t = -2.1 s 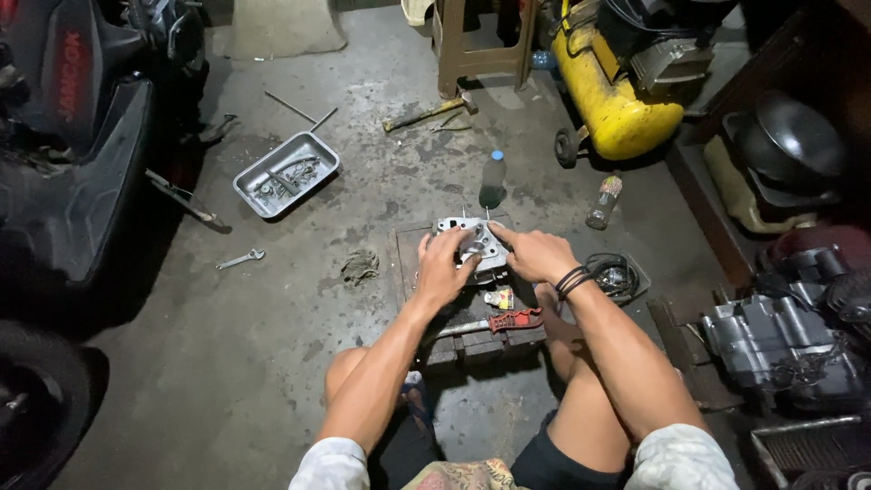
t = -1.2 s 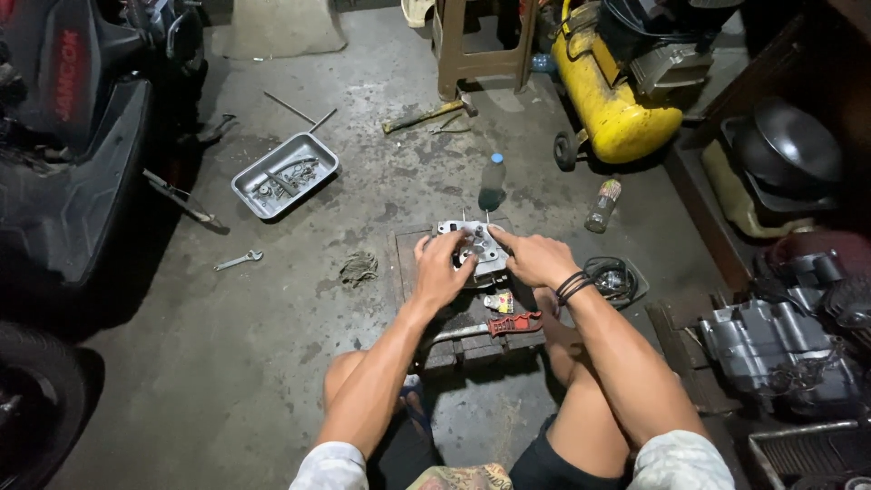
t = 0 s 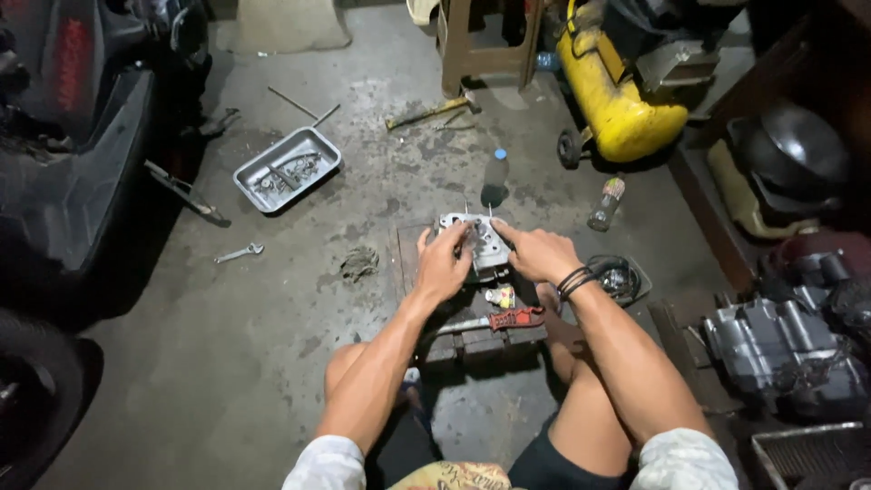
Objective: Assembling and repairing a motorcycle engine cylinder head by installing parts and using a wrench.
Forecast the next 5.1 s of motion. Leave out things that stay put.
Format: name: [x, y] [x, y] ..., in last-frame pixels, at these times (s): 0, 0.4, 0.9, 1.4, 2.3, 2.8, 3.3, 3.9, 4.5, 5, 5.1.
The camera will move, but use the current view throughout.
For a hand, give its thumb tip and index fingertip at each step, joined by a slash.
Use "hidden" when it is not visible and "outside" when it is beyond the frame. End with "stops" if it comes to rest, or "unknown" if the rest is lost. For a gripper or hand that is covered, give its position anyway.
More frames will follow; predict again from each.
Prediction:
small metal T-handle tool: [470, 231] [472, 233] [474, 231] [475, 232] [454, 185] [474, 203] [473, 206] [470, 207] [468, 217] [469, 208] [466, 210]
left hand: [470, 247]/[470, 227] [474, 247]/[471, 238] [475, 250]/[468, 240] [472, 250]/[469, 248] [466, 197]/[470, 191] [473, 220]/[465, 211] [477, 218]/[467, 215] [479, 224]/[468, 219] [471, 229]/[462, 222] stops

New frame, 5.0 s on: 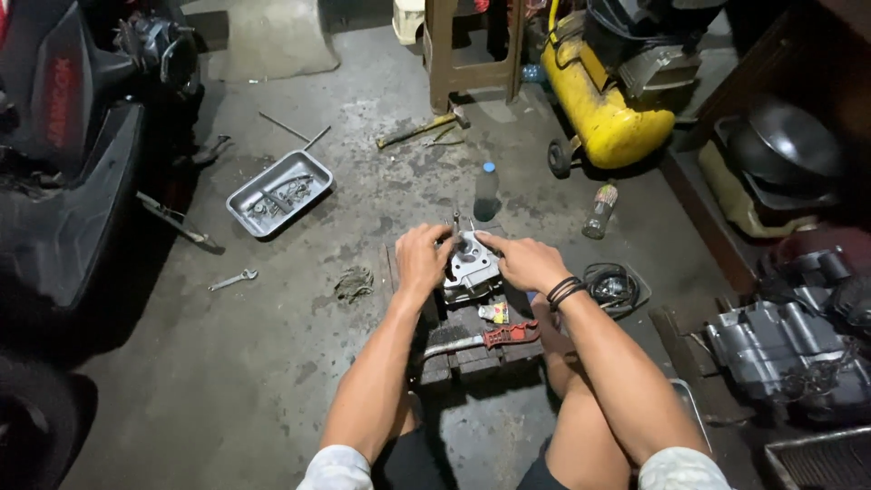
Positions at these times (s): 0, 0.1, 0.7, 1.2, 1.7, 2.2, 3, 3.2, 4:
small metal T-handle tool: [455, 225] [451, 226] [448, 225] [454, 224] [455, 222] [461, 225] [448, 227] [452, 232] [432, 233]
left hand: [455, 243]/[451, 236] [457, 241]/[450, 238] [445, 242]/[449, 239] [461, 239]/[452, 235] [456, 236]/[451, 226] [459, 245]/[458, 233] [450, 249]/[449, 243] [456, 251]/[449, 244] [455, 249]/[439, 250]

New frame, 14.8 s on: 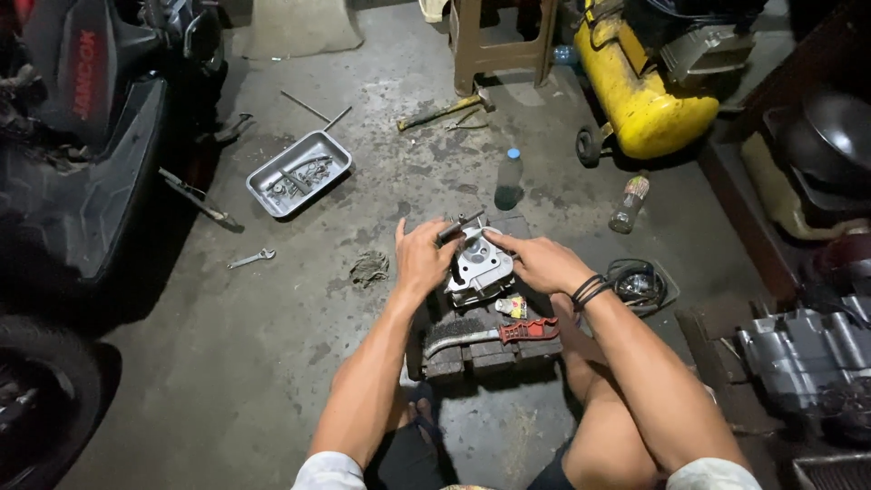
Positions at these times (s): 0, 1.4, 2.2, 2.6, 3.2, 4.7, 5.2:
small metal T-handle tool: [460, 226] [458, 225] [446, 201] [476, 199] [514, 176] [481, 216] [480, 220]
left hand: [459, 242]/[454, 234] [456, 236]/[459, 227] [451, 216]/[451, 214] [482, 210]/[487, 207] [442, 246]/[432, 232] [444, 260]/[431, 233] [440, 254]/[422, 233]
right hand: [520, 266]/[488, 237] [520, 269]/[487, 236] [517, 251]/[497, 219] [487, 223]/[488, 210] [492, 205]/[493, 209] [481, 233]/[478, 226] [481, 237]/[488, 215]

